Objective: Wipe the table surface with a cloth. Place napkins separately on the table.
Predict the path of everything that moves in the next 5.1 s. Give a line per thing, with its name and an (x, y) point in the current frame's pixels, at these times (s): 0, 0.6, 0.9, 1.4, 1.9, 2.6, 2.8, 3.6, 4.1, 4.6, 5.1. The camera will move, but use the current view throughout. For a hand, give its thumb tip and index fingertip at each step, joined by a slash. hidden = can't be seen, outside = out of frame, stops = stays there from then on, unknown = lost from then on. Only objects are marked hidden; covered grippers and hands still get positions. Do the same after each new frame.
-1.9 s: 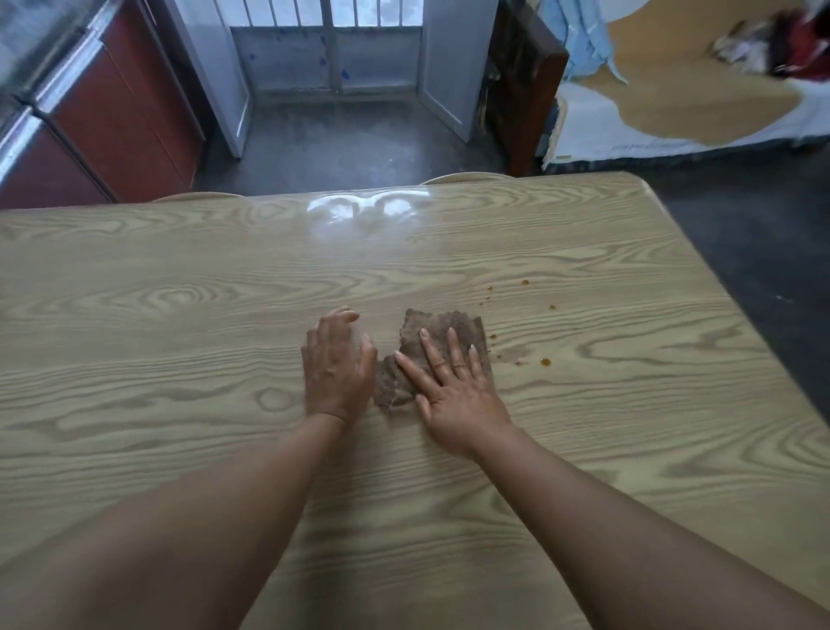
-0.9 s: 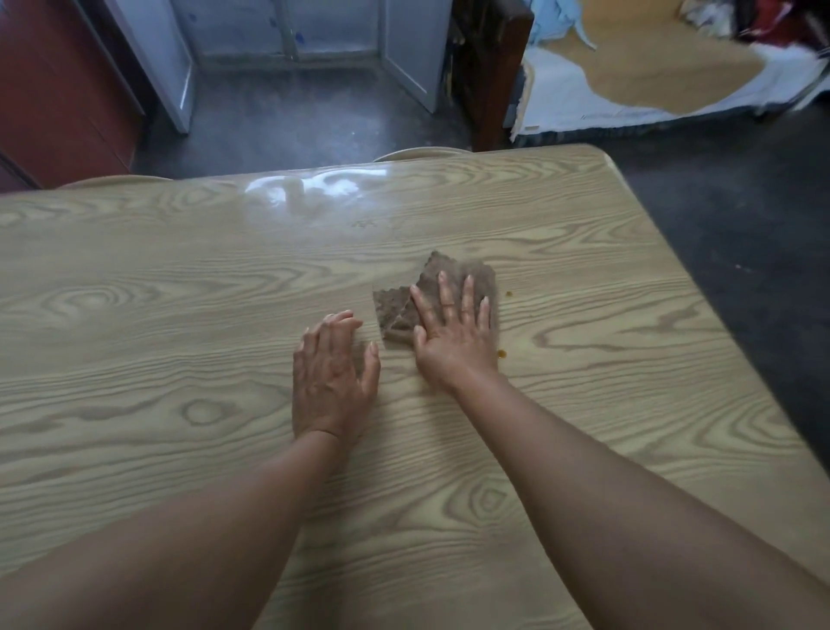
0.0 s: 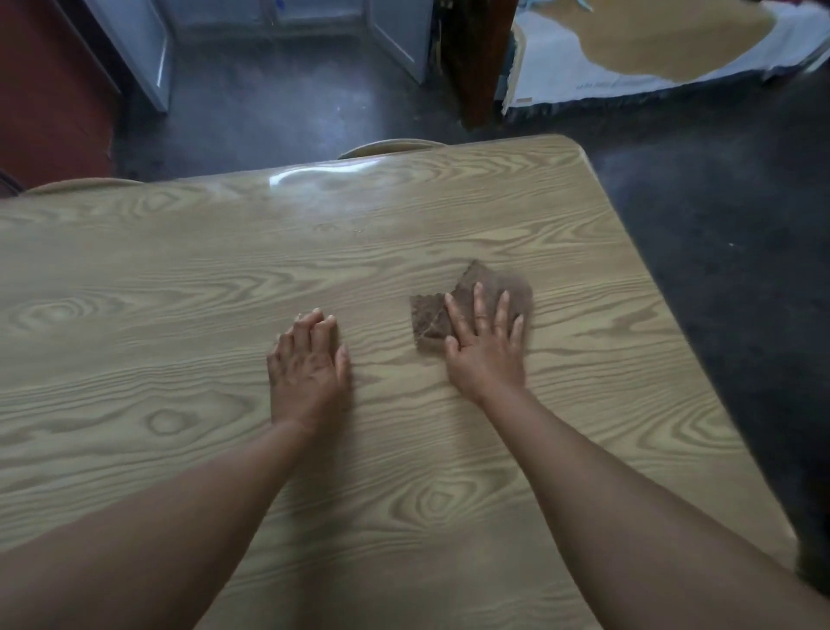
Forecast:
brown cloth: (475, 305) (482, 252) (317, 252) (419, 286) (492, 367) (75, 378) outside outside outside stops
left hand: (342, 351)/(328, 322) (353, 293)/(337, 276) (264, 295)/(249, 273) (321, 350)/(311, 330) (342, 400)/(347, 367) outside outside outside outside outside outside
right hand: (447, 335)/(450, 290) (460, 269)/(467, 233) (280, 283)/(274, 246) (405, 318)/(397, 277) (443, 397)/(462, 351) outside outside outside outside outside outside

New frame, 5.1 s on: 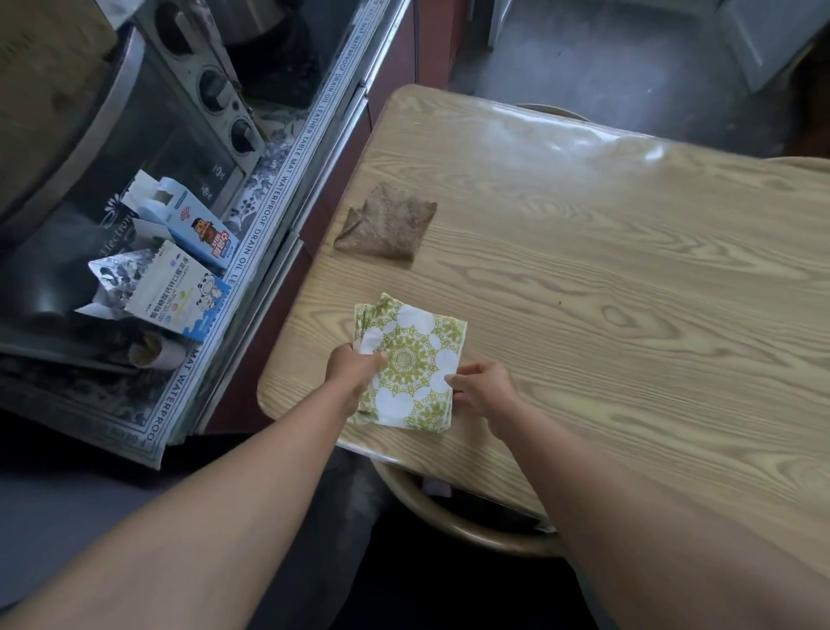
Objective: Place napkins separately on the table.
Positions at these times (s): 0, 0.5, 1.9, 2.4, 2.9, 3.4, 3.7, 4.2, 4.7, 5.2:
green and white patterned napkin: hidden hidden (465, 352) (467, 354) (481, 371) (467, 393) (467, 398) (470, 395) (481, 400) (481, 400)
stack of green and white patterned napkins: (407, 364) (423, 372) (422, 404) (410, 395) (365, 319) (366, 303) (378, 304) (406, 294) (518, 363) (622, 403)
left hand: (384, 355)/(374, 356) (414, 368)/(389, 366) (430, 405)/(423, 381) (409, 384)/(400, 369) (340, 333)/(331, 328) (358, 320)/(344, 320) (371, 322)/(356, 321) (398, 312)/(389, 312) (517, 371)/(498, 359) (638, 410)/(597, 390)
right hand: (445, 379)/(456, 376) (463, 381)/(482, 381) (503, 386)/(514, 390) (498, 390)/(511, 396) (525, 385)/(518, 383) (504, 407)/(505, 403) (511, 411)/(512, 416) (513, 407)/(517, 412) (603, 367)/(588, 384) (689, 429)/(710, 444)

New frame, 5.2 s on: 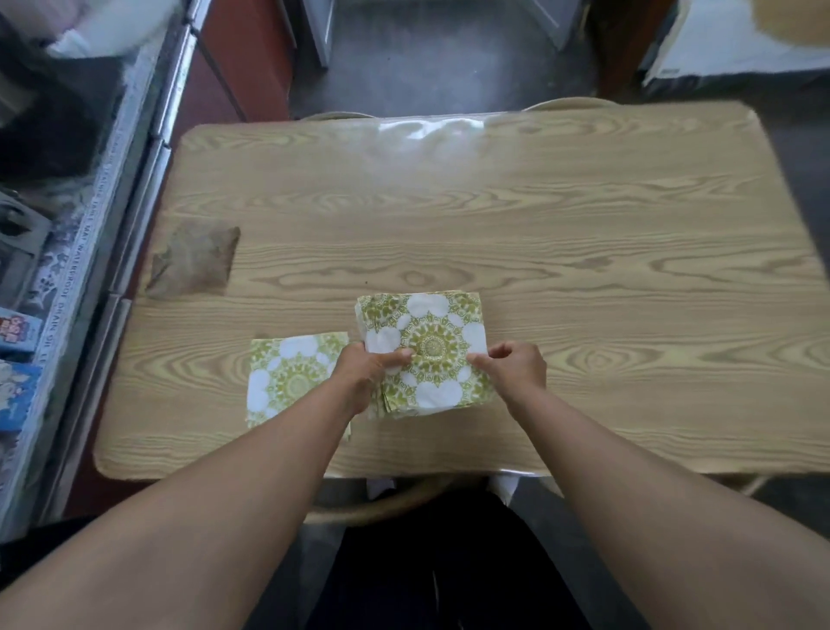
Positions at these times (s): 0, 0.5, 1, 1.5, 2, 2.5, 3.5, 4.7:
green and white patterned napkin: hidden hidden (579, 376) (596, 395) (640, 394) (678, 395) (642, 376) (638, 363)
stack of green and white patterned napkins: (427, 351) (525, 354) (521, 377) (527, 386) (541, 379) (586, 376) (545, 347) (627, 344)
left hand: (415, 352)/(396, 348) (498, 353)/(486, 350) (538, 380)/(534, 374) (552, 405)/(539, 390) (535, 389)/(527, 383) (583, 387)/(573, 383) (538, 356)/(531, 352) (631, 355)/(617, 347)
right hand: (465, 354)/(481, 361) (568, 352)/(577, 360) (630, 378)/(630, 387) (633, 411)/(649, 412) (684, 405)/(685, 414) (724, 414)/(740, 414) (698, 396)/(695, 388) (741, 377)/(733, 379)

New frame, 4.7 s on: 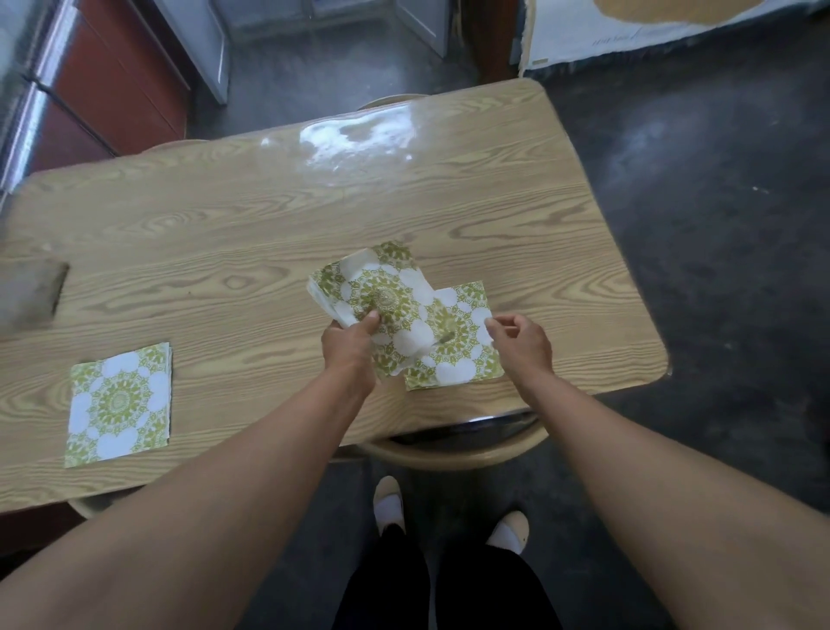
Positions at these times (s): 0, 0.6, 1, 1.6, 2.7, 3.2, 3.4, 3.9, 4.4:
green and white patterned napkin: hidden hidden hidden (652, 119) outside outside outside outside outside
stack of green and white patterned napkins: (376, 304) (570, 313) (608, 240) (566, 153) (480, 18) outside (407, 1) (384, 53) (426, 106)
left hand: (379, 313)/(371, 309) (577, 325)/(536, 329) (602, 243)/(582, 251) (613, 146)/(586, 162) (506, 3)/(496, 25) outside/(428, 1) outside/(410, 5) (379, 38)/(380, 48) (404, 88)/(408, 107)
right hand: (488, 317)/(491, 321) (617, 311)/(616, 310) (656, 229)/(651, 238) (654, 134)/(661, 133) outside outside outside (361, 10)/(360, 17) (368, 77)/(363, 91)

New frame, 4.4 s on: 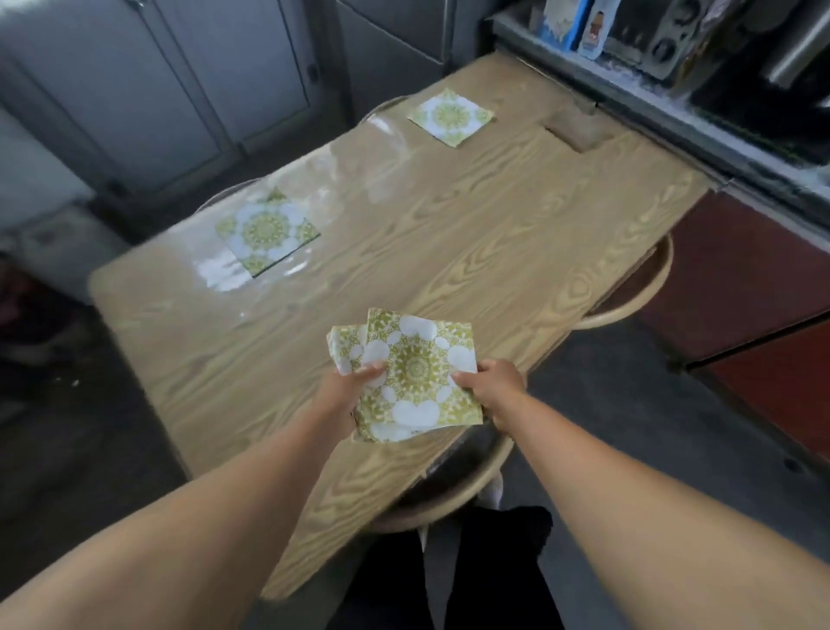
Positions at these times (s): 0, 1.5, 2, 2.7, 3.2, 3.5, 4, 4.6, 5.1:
green and white patterned napkin: (419, 368) (404, 380) (400, 379) (402, 387) stops
stack of green and white patterned napkins: (348, 351) (281, 374) (277, 358) (351, 320) (406, 339) (463, 326) (584, 276) (602, 228) (600, 210)
left hand: (389, 365)/(383, 366) (268, 370)/(274, 376) (266, 349)/(271, 359) (335, 317)/(342, 318) (394, 348)/(383, 350) (436, 325)/(427, 333) (569, 290)/(546, 286) (585, 241)/(566, 239) (578, 224)/(568, 227)
right hand: (452, 375)/(457, 373) (440, 357)/(439, 356) (436, 354)/(437, 355) (418, 288)/(409, 322) (448, 325)/(452, 319) (502, 313)/(510, 313) (621, 264)/(629, 259) (634, 219)/(642, 216) (628, 202)/(638, 197)

